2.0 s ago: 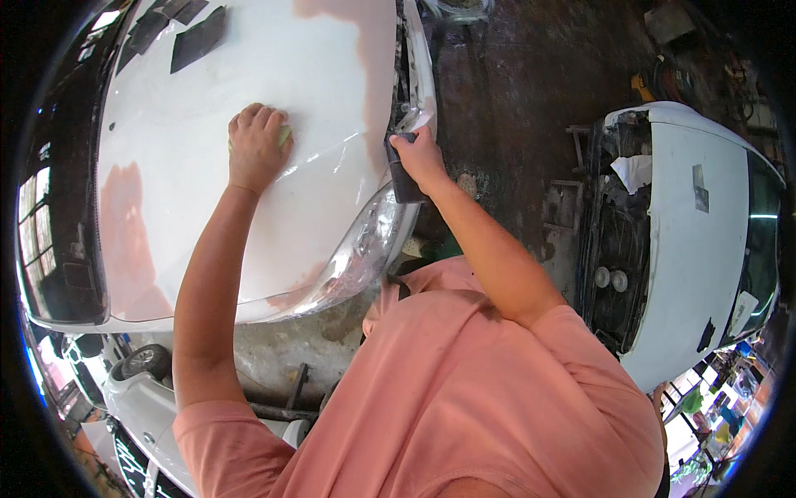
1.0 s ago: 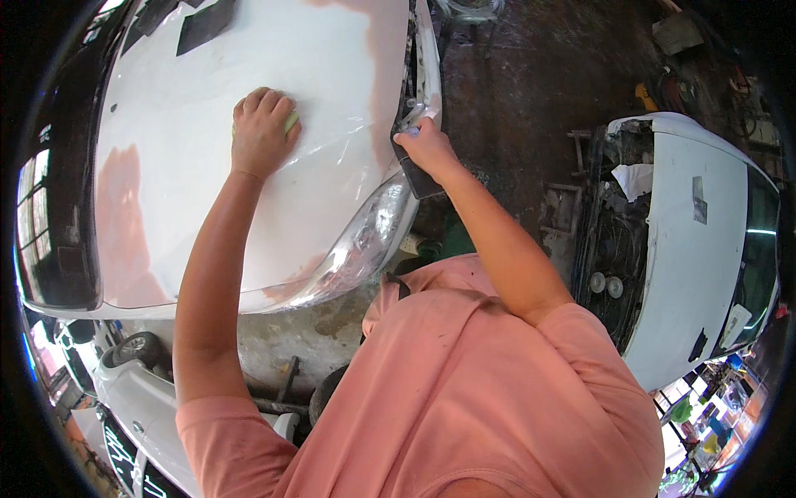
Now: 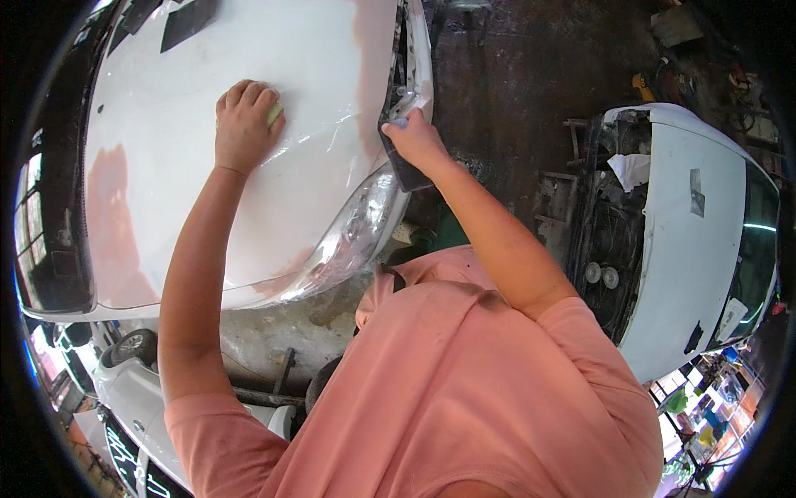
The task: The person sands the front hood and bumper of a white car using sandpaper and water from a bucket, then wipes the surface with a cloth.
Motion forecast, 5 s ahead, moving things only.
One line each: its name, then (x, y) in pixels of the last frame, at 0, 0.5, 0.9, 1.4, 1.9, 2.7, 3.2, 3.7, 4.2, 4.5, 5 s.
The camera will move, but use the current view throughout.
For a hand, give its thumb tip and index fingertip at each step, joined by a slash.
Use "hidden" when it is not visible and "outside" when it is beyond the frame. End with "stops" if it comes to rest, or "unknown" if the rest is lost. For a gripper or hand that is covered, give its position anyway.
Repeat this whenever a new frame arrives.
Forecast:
black sandpaper wrapped around sanding block: (403, 162) (399, 160) (397, 160) (402, 159) (420, 174) (384, 186) (395, 159) (384, 194) (385, 175) (380, 167) (385, 148)
green cloth: (269, 112) (269, 113) (267, 114) (268, 115) (262, 116) (260, 112) (256, 113) (251, 120) stops
left hand: (276, 112)/(274, 99) (276, 112)/(274, 98) (275, 111)/(274, 97) (275, 113)/(274, 98) (269, 112)/(267, 99) (270, 108)/(268, 96) (267, 109)/(264, 98) (263, 113)/(262, 103) (261, 118)/(260, 105) stops
right hand: (386, 128)/(399, 126) (383, 128)/(404, 120) (382, 126)/(401, 115) (381, 129)/(402, 114) (408, 135)/(410, 136) (367, 164)/(374, 127) (397, 164)/(388, 128) (369, 178)/(371, 131) (383, 185)/(372, 138) (373, 167)/(369, 132) (374, 157)/(381, 109)

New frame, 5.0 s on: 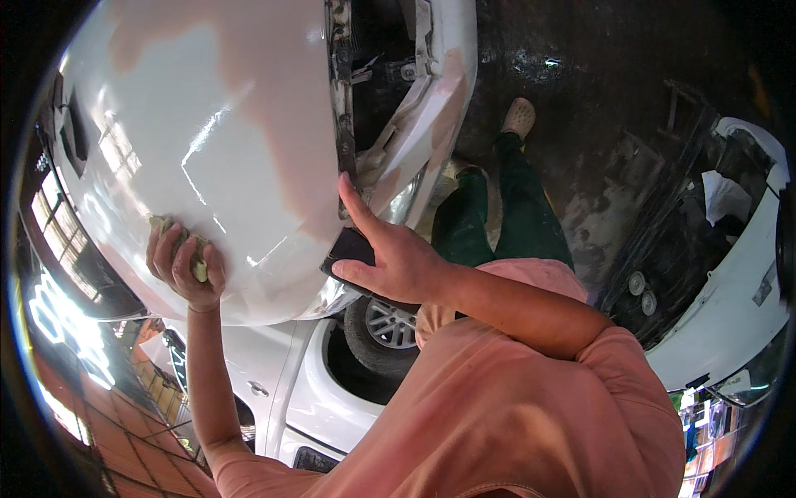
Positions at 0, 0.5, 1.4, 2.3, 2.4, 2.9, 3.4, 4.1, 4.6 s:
black sandpaper wrapped around sanding block: (353, 261) (353, 268) (357, 213) (352, 208) (348, 218) (354, 190) (362, 173) (368, 178) (361, 141)
green cloth: (194, 261) (194, 263) (206, 250) (208, 251) stops
left hand: (203, 244)/(189, 237) (203, 243)/(190, 235) (211, 219)/(205, 222) (214, 222)/(209, 222) (214, 222)/(209, 223) (214, 222)/(208, 220) (214, 224)/(209, 222) stops
right hand: (341, 269)/(350, 172) (346, 283)/(349, 193) (362, 166)/(381, 148) (363, 163)/(379, 149) (362, 168)/(377, 153) (368, 152)/(384, 137) (367, 131)/(385, 115) (366, 123)/(384, 105) (361, 90)/(383, 74)

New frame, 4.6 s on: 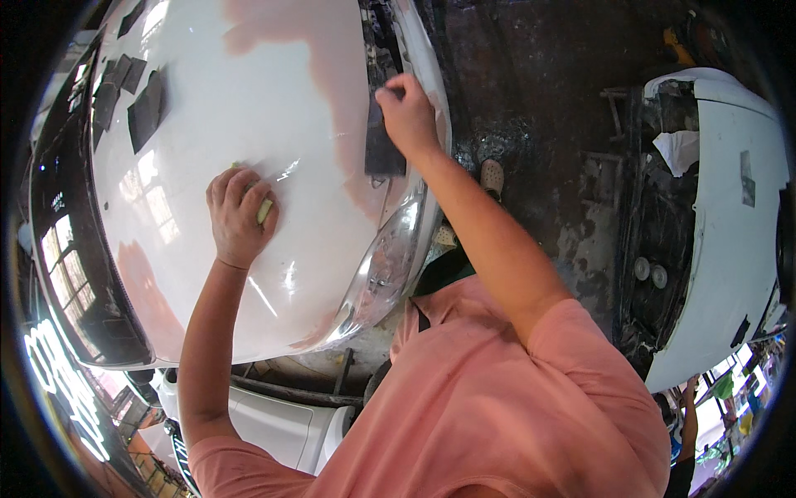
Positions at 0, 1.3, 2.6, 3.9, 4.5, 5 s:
black sandpaper wrapped around sanding block: (382, 137) (382, 130) (382, 128) (581, 302) (584, 289) (582, 280)
green cloth: (261, 208) (261, 203) (262, 204) (194, 186) stops
left hand: (268, 194)/(266, 185) (261, 196)/(262, 184) (264, 195)/(264, 182) (360, 141)/(346, 107) (360, 182)/(360, 144) (349, 196)/(351, 184)
right hand: (381, 99)/(392, 92) (372, 108)/(392, 92) (371, 97)/(390, 79) (587, 286)/(596, 284) (592, 271)/(602, 268) (590, 263)/(600, 259)

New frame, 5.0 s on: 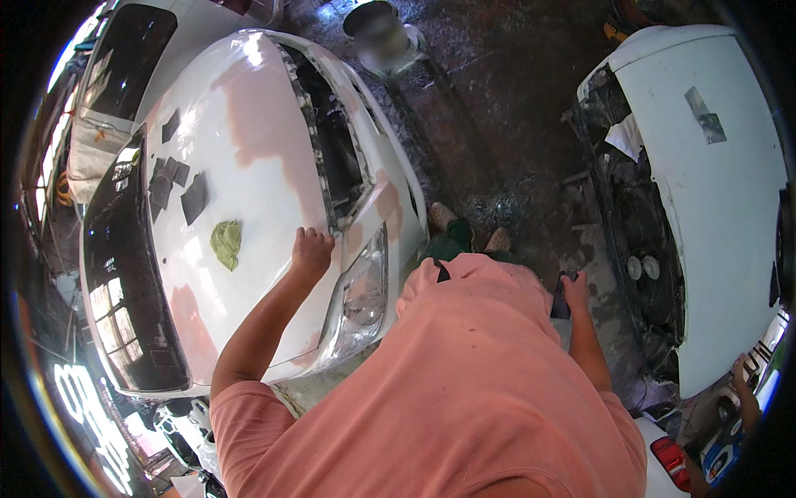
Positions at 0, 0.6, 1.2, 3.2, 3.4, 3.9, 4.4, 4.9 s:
black sandpaper wrapped around sanding block: (562, 296) (562, 303) (562, 303) (570, 290) (571, 288) (551, 208) (515, 118) (471, 42)
left hand: (323, 251)/(326, 244) (317, 247)/(323, 238) (331, 262)/(334, 237) (338, 252)/(311, 217) (335, 241)/(310, 210) (320, 210)/(303, 197) (314, 208)/(290, 206) (314, 209)/(285, 213)
right hand: (564, 278)/(578, 272) (563, 284)/(575, 280) (562, 284)/(575, 279) (568, 270)/(580, 265) (569, 269)/(581, 263) (576, 271)/(588, 263) (565, 187)/(574, 184) (465, 42)/(467, 36)

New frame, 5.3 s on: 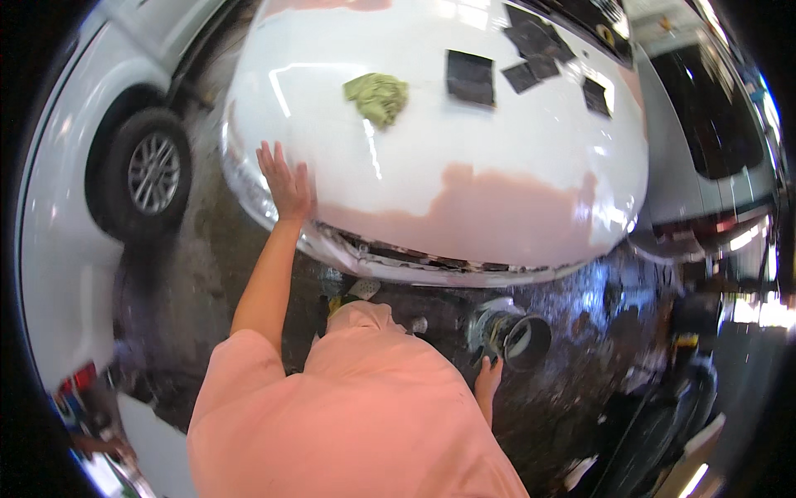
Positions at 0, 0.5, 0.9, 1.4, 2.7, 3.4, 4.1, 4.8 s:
black sandpaper wrapped around sanding block: (489, 357) (529, 347) (534, 338) (528, 334) (502, 345) (506, 365) (534, 342) (505, 333)
left hand: (305, 164)/(277, 143) (317, 201)/(290, 201) (350, 214)/(321, 214) (287, 204)/(291, 193) (340, 226)/(338, 215) (419, 246)/(415, 238) (460, 335)/(458, 329) (439, 342)/(438, 334)
right hand: (486, 359)/(497, 356) (527, 345)/(533, 335) (532, 336)/(540, 325) (520, 335)/(528, 327) (497, 343)/(505, 336) (505, 364)/(512, 359) (533, 344)/(541, 343) (501, 335)/(504, 333)

